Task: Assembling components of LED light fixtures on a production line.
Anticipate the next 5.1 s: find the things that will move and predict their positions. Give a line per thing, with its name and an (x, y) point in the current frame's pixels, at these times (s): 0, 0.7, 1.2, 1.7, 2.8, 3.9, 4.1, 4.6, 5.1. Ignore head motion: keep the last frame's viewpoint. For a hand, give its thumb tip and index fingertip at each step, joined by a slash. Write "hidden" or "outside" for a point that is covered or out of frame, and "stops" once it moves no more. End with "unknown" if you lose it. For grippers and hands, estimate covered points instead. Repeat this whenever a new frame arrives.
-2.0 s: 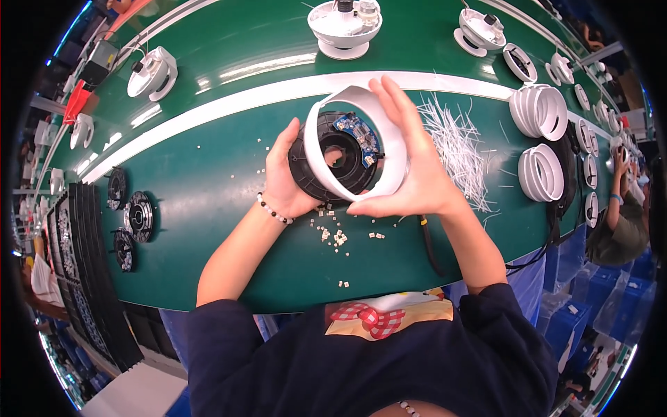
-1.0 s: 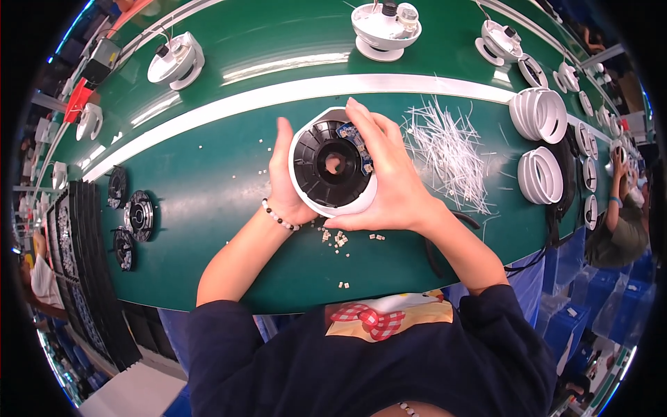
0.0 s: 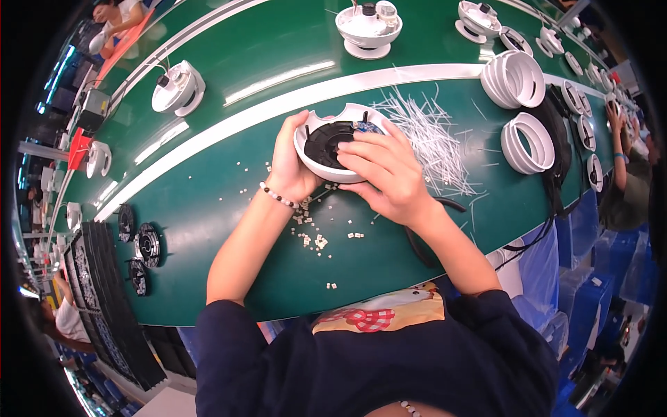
white plastic ring cover: (342, 144) (381, 130) (310, 53) (358, 22) stops
black disc with blue circuit board: (338, 143) (373, 130) (305, 54) (371, 27) stops
black and yellow cutting pliers: (415, 238) (415, 238) (415, 238) (472, 53) (441, 1) (292, 6) (298, 6) outside (165, 44)
left hand: (300, 109)/(338, 115) (335, 104)/(361, 116) (274, 48)/(282, 53) outside (410, 4)/(410, 4) (269, 19)/(267, 18) (265, 14)/(264, 15) (264, 47)/(269, 39) (133, 114)/(132, 107)
right hand: (347, 187)/(347, 155) (394, 166)/(398, 134) (420, 256)/(426, 196) (493, 68)/(485, 44) (459, 8)/outside outside outside outside (179, 32)/(173, 24)

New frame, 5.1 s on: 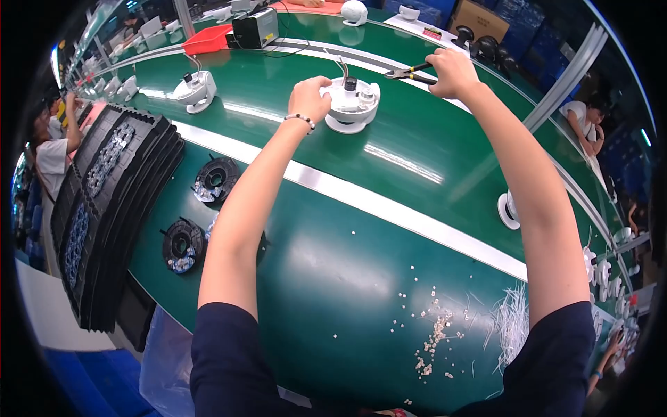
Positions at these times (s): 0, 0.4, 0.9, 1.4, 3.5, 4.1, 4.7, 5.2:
black and yellow cutting pliers: (411, 73) (394, 79) (391, 82) (463, 72) (499, 377) stops
white plastic ring cover: hidden hidden hidden hidden (582, 362) (494, 383) (501, 381) (583, 331)
black disc with blue circuit board: (257, 242) (257, 242) (257, 242) (257, 242) (257, 242) (237, 230) (425, 229) (534, 361)
left hand: (325, 92)/(328, 83) (350, 92)/(347, 86) (365, 80)/(362, 79) (385, 58)/(385, 60) unknown
right hand: (436, 83)/(437, 70) (417, 86)/(412, 69) (412, 91)/(407, 72) (476, 87)/(481, 70) (564, 374)/(569, 371) (470, 404)/(499, 384) (483, 396)/(531, 359) (554, 359)/(623, 329)

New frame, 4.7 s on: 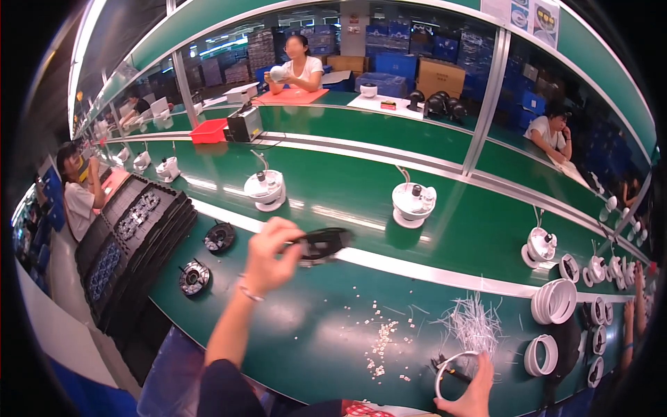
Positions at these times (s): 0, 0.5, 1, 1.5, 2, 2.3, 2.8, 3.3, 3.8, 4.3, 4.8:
white plastic ring cover: (461, 379) (500, 299) (514, 289) (524, 309) (535, 316) (460, 279) (436, 283) (433, 280) (451, 281) (429, 273) (430, 268)
black disc with blue circuit board: (319, 245) (401, 315) (447, 337) (446, 302) (442, 300) (435, 270) (420, 285) (423, 280) (423, 278) (422, 271) (423, 269)
left hand: (297, 250)/(297, 241) (365, 306)/(354, 291) (409, 339)/(416, 297) (421, 300)/(422, 290) (420, 297)/(420, 288) (426, 287)/(425, 255) (408, 245)/(438, 258) (411, 249)/(435, 245) (412, 254)/(436, 242) (396, 241)/(429, 244) (396, 246)/(424, 238)
right hand: (441, 394)/(483, 350) (460, 327)/(550, 279) (473, 307)/(559, 277) (488, 342)/(570, 299) (499, 353)/(572, 299) (431, 312)/(502, 252) (410, 319)/(466, 251) (406, 312)/(457, 251) (434, 326)/(482, 249) (407, 311)/(463, 246) (406, 299)/(463, 247)

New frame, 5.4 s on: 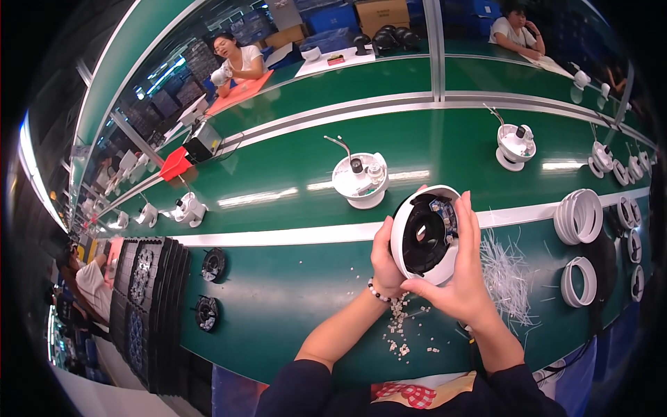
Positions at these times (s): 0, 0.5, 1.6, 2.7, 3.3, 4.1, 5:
white plastic ring cover: (427, 236) (437, 230) (416, 226) (461, 204) (402, 204) (447, 214) (408, 193)
black disc with blue circuit board: (426, 232) (437, 230) (412, 222) (461, 202) (398, 200) (445, 211) (404, 193)
left hand: (385, 215)/(425, 198) (382, 228)/(423, 202) (399, 218)/(411, 180) (342, 196)/(360, 169) (371, 212)/(375, 175) (392, 207)/(395, 180) (374, 163)/(373, 176)
right hand: (403, 287)/(463, 200) (390, 270)/(463, 189) (397, 272)/(456, 199) (426, 252)/(469, 187) (453, 236)/(446, 237) (473, 209)/(468, 190) (473, 318)/(492, 265)

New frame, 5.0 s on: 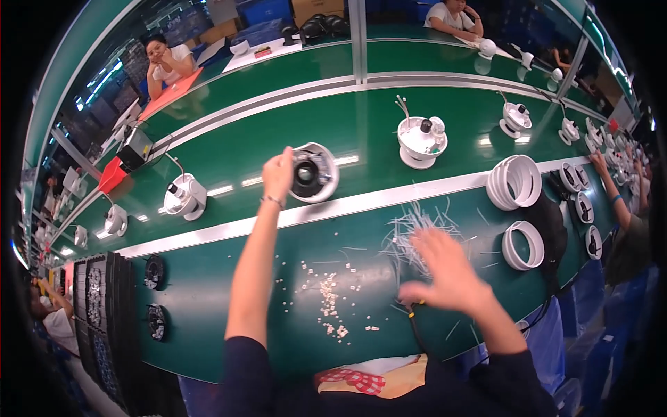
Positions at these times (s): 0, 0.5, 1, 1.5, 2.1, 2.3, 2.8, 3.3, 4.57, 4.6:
black and yellow cutting pliers: (412, 312) (412, 312) (412, 312) (420, 333) (370, 168) (365, 172) (386, 173) (439, 258) (414, 277) (412, 272)
white plastic ring cover: (312, 173) (335, 153) stops
black disc with blue circuit board: (307, 173) (334, 154) stops
white dome housing with wires: (422, 141) (422, 141) (441, 135) (431, 135) (318, 194) (318, 196) (309, 181) (249, 221) (209, 175) (209, 175)
white dome housing with wires: (184, 196) (184, 196) (184, 196) (184, 196) (184, 196) (184, 196) (184, 196) (184, 196) (288, 165) (289, 167)
left hand: (290, 148)/(292, 162) (325, 140)/(327, 121) (451, 141)/(444, 137) (420, 162)/(421, 142) (294, 238)/(290, 187) (297, 239)/(292, 192) (304, 223)/(275, 177) (261, 247)/(204, 231) (290, 185)/(282, 165) (291, 190)/(281, 167)
right hand: (404, 292)/(417, 237) (415, 354)/(433, 301) (424, 351)/(434, 312) (444, 335)/(438, 321) (406, 179)/(402, 144) (395, 179)/(395, 150) (407, 187)/(413, 162) (435, 265)/(444, 249) (405, 296)/(412, 269) (406, 292)/(411, 264)

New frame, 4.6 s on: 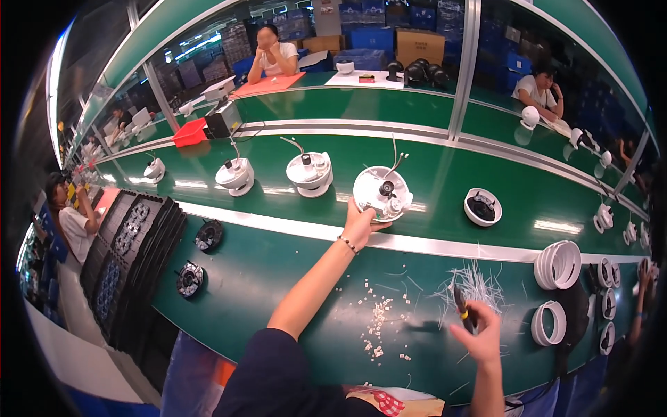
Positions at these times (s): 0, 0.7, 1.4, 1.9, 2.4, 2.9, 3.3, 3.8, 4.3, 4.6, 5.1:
black and yellow cutting pliers: (463, 311) (416, 209) (473, 272) (472, 310) (473, 316) (480, 313) (480, 312) (431, 226) (423, 225) (425, 226) (433, 249)
white dome housing with wires: (382, 194) (372, 226) (388, 202) (444, 188) (487, 208) stops
white dome housing with wires: (236, 176) (236, 176) (236, 176) (236, 176) (236, 176) (284, 170) (301, 174) (378, 227) (371, 233) (376, 228) (341, 218)
left hand: (374, 215)/(370, 192) (349, 254)/(340, 206) (378, 229)/(367, 197) (442, 194)/(442, 189) (298, 157)/(268, 151) (282, 162)/(295, 174) (303, 183)/(294, 170) (354, 248)/(348, 200) (355, 255)/(345, 199) (361, 250)/(346, 195) (349, 248)/(336, 200)
right hand: (450, 328)/(461, 306) (436, 229)/(438, 197) (472, 284)/(487, 265) (469, 313)/(483, 298) (466, 319)/(479, 304) (473, 314)/(488, 299) (466, 317)/(482, 299) (440, 245)/(452, 220) (432, 244)/(443, 221) (436, 243)/(447, 220) (436, 263)/(447, 246)

